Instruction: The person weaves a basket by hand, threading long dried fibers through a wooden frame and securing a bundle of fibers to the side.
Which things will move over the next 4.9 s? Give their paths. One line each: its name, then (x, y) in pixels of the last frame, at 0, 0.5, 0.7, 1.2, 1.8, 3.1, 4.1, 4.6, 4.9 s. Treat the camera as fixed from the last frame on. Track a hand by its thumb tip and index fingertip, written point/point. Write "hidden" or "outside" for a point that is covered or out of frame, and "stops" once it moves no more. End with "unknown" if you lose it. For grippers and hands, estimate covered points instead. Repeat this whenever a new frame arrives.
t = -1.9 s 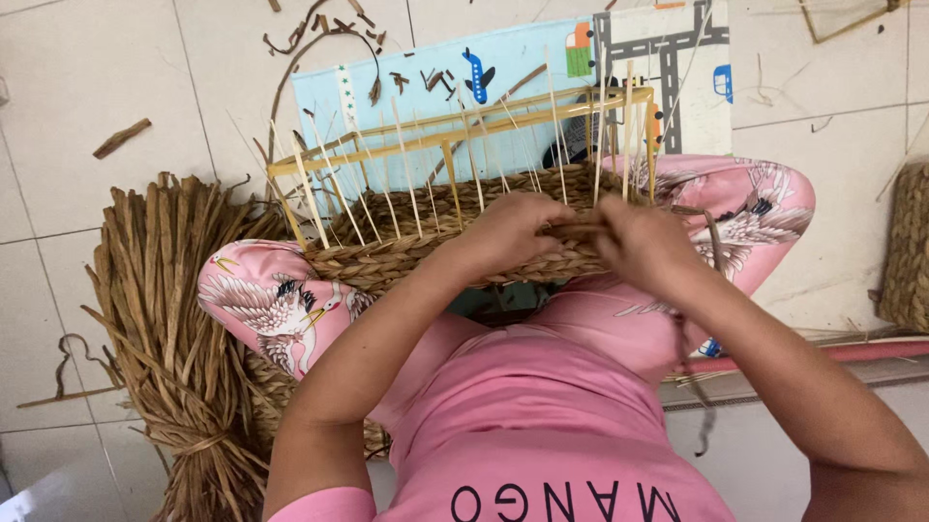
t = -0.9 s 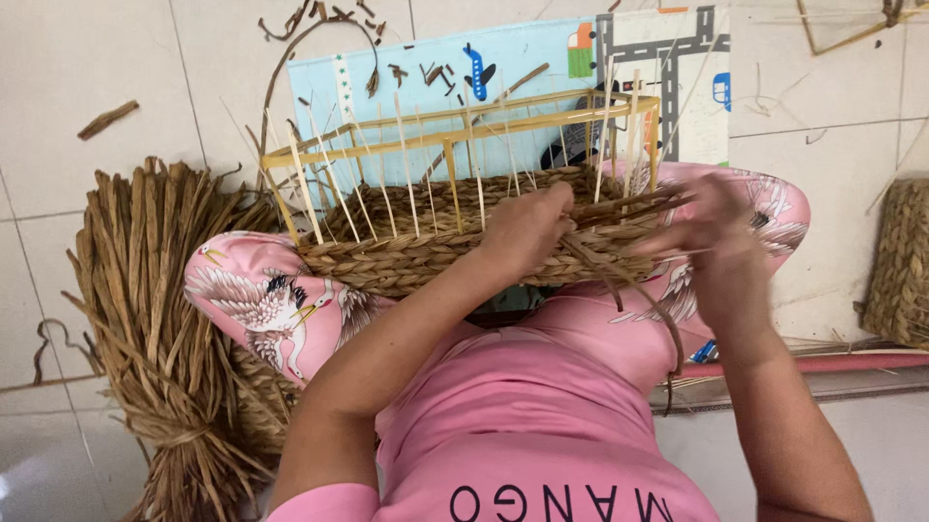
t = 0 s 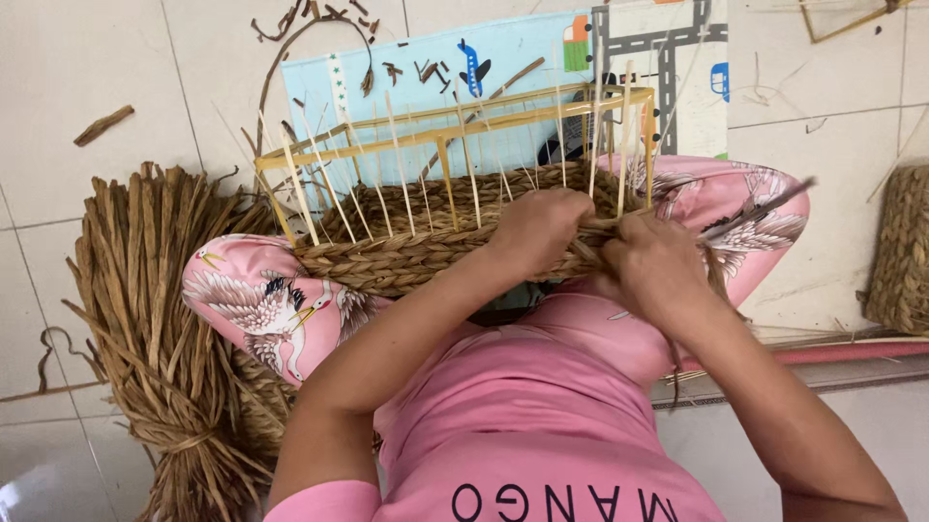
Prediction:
partly woven basket on yellow frame: (459, 197) (458, 202) (457, 205) (462, 207) (504, 185) (445, 208) stops
long dried fiber strand: hidden hidden hidden hidden hidden (134, 336) (616, 217) (693, 267) (729, 243)
left hand: (577, 220)/(583, 217) (585, 234)/(582, 223) (580, 223)/(579, 213) (591, 221)/(587, 224) (220, 241)/(216, 231) (177, 324)/(167, 325) (427, 238)/(419, 226) (600, 249)/(601, 244) (581, 219)/(576, 212)
right hand: (610, 270)/(624, 253) (605, 223)/(594, 215) (598, 250)/(596, 239) (622, 230)/(626, 216) (647, 217)/(668, 207) (496, 303)/(491, 284) (758, 233)/(773, 201) (613, 262)/(609, 242) (626, 242)/(625, 229)

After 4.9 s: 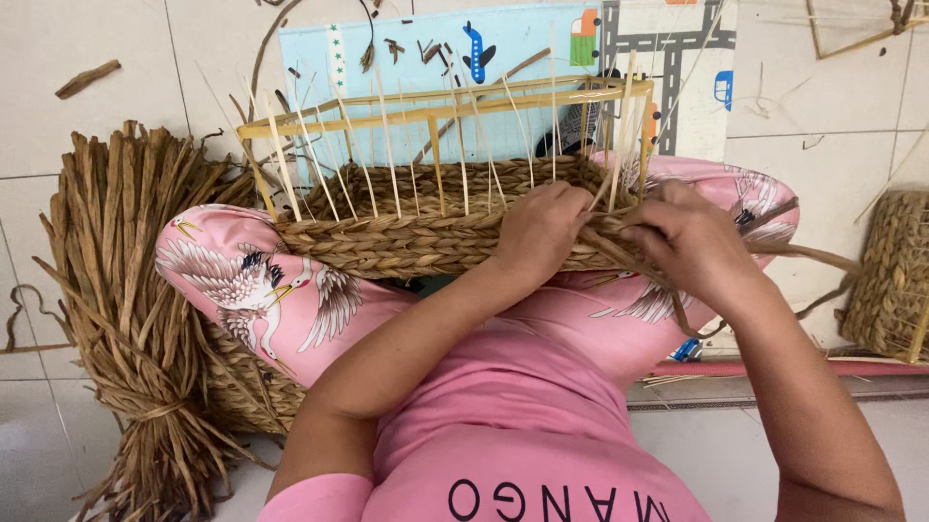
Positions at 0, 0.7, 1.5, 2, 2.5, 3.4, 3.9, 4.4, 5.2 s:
long dried fiber strand: (733, 246) (724, 229) (749, 253) (722, 248) (707, 244) (696, 256) (741, 286) (733, 173) (710, 138)
left hand: (587, 213)/(584, 205) (584, 205)/(580, 181) (598, 219)/(592, 214) (599, 222)/(594, 216) (598, 219)/(594, 212) (606, 213)/(596, 217) (618, 209)/(619, 207) (622, 228)/(616, 216) (611, 212)/(619, 204)
right hand: (631, 238)/(631, 225) (601, 245)/(617, 227) (637, 227)/(634, 219) (634, 188)/(639, 161) (630, 238)/(620, 232) (637, 232)/(646, 220) (633, 252)/(640, 233) (700, 223)/(730, 189) (660, 183)/(654, 175)

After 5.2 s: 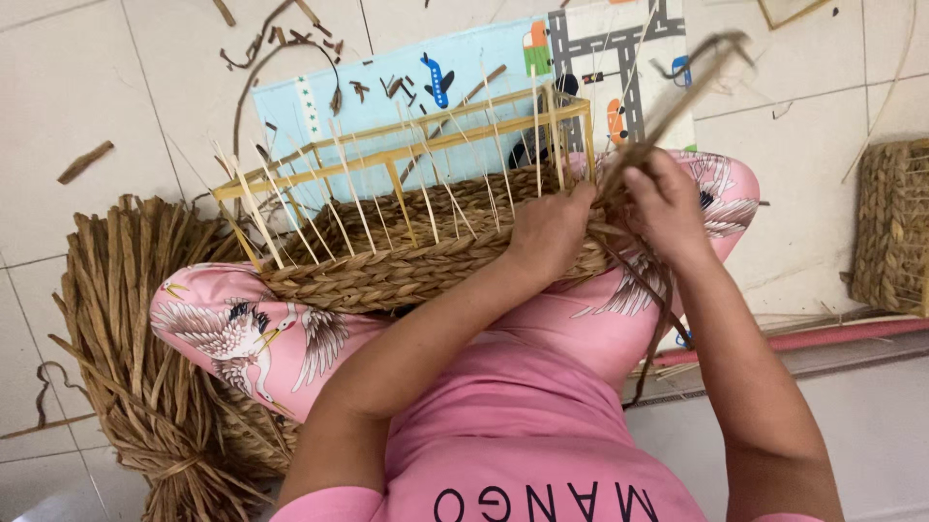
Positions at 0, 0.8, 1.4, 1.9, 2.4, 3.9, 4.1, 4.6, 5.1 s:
partly woven basket on yellow frame: (415, 207) (418, 209) (417, 210) (418, 212) (415, 212) (438, 204) (483, 201) (471, 196) (474, 190)
long dried fiber strand: (660, 123) (578, 127) (653, 104) (705, 123) (736, 181) (703, 251) (706, 326) (511, 359) (497, 362)
left hand: (577, 212)/(584, 203) (590, 215)/(591, 212) (591, 215)/(591, 210) (591, 217)/(590, 215) (591, 214)/(591, 210) (580, 218)/(587, 203) (537, 264)/(552, 248) (347, 259)/(346, 247) (359, 267)/(355, 257)
right hand: (620, 177)/(613, 168) (629, 184)/(626, 149) (671, 152)/(681, 135) (768, 148)/(780, 124) (875, 188)/(815, 213) (746, 131)/(723, 128) (689, 119)/(690, 106) (617, 140)/(614, 152) (623, 150)/(620, 164)

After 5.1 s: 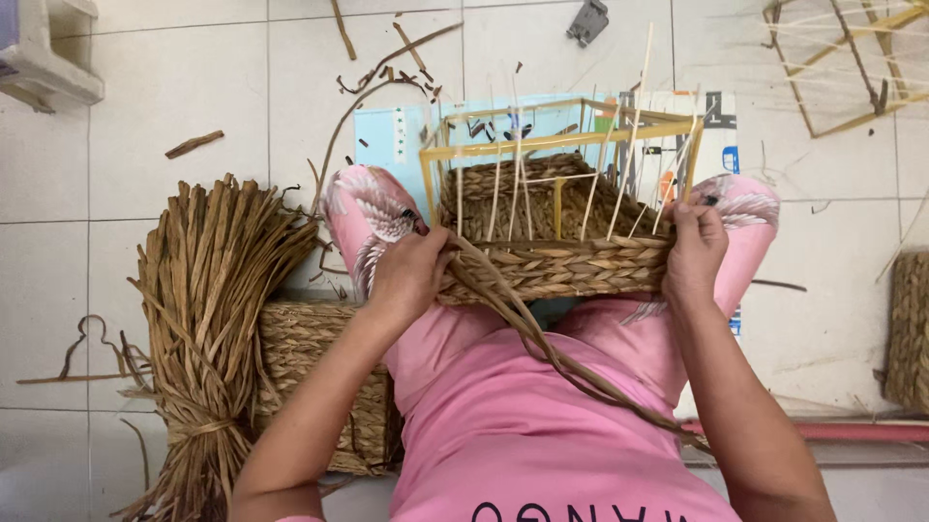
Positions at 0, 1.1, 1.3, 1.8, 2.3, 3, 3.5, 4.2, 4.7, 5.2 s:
long dried fiber strand: (559, 362) (565, 370) (574, 372) (577, 370) (578, 374) (587, 203) (592, 207) (645, 282) (607, 291) (590, 310)
left hand: (449, 253)/(448, 245) (441, 252)/(447, 239) (464, 242)/(457, 227) (461, 240)/(455, 239) (467, 239)/(468, 238) (484, 241)/(480, 229) (477, 244)/(479, 234) (481, 238)/(477, 238) (494, 234)/(500, 232) (498, 243)/(498, 233)
right hand: (686, 204)/(683, 215) (461, 272)/(465, 262) (515, 261)/(507, 246) (514, 245)/(508, 231) (611, 250)/(630, 236) (523, 256)/(509, 236) (521, 225)/(506, 252) (521, 248)/(517, 239) (515, 284)/(535, 264) (521, 229)/(512, 222)

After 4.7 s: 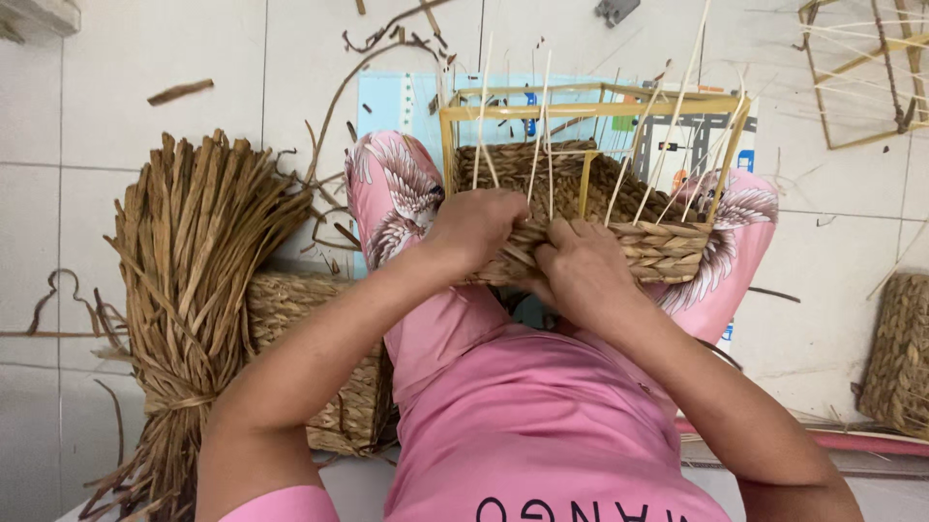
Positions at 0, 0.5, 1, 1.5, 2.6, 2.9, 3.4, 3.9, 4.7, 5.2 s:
partly woven basket on yellow frame: (585, 193) (582, 195) (577, 195) (571, 196) (568, 202) (574, 200) (571, 195) stops
long dried fiber strand: (624, 290) (607, 308) (608, 302) (607, 308) (723, 197) (695, 200) (682, 219) (717, 290) (753, 297) (603, 311)
left hand: (511, 221)/(517, 219) (516, 231)/(517, 220) (518, 224)/(520, 219) (512, 221)/(512, 219) (536, 231)/(538, 227) (540, 243)/(534, 234) (531, 232)/(544, 226) (550, 229)/(556, 215) (568, 226)/(559, 217) (551, 225)/(551, 222)
right hand: (530, 274)/(551, 255) (542, 218)/(531, 210) (666, 184)/(683, 143) (563, 228)/(563, 227) (600, 222)/(593, 203) (558, 235)/(547, 200) (609, 238)/(598, 212) (593, 236)/(600, 231) (590, 243)/(592, 225) (579, 217)/(579, 211)

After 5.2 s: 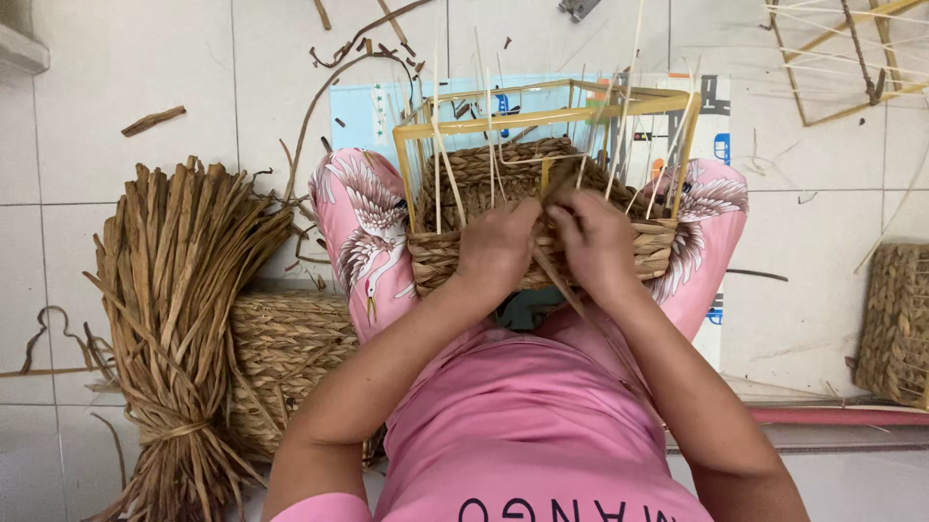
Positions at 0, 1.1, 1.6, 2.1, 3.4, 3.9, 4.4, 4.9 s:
partly woven basket on yellow frame: (541, 191) (565, 191) (555, 192) (552, 193) (555, 207) (555, 207) (547, 208) (549, 198)
long dried fiber strand: (581, 307) (622, 349) (573, 341) (573, 341) (573, 341) (636, 366) (610, 333) (622, 305)
long dried fiber strand: hidden hidden hidden (236, 345) (585, 293) (674, 268) (641, 230) (673, 220)
left hand: (528, 222)/(528, 219) (538, 232)/(539, 219) (201, 327)/(182, 327) (255, 366)/(234, 369) (396, 281)/(393, 268) (555, 277)/(552, 268) (535, 231)/(537, 233) (531, 223)/(534, 217)
right hand: (555, 213)/(555, 206) (591, 283)/(599, 271) unknown

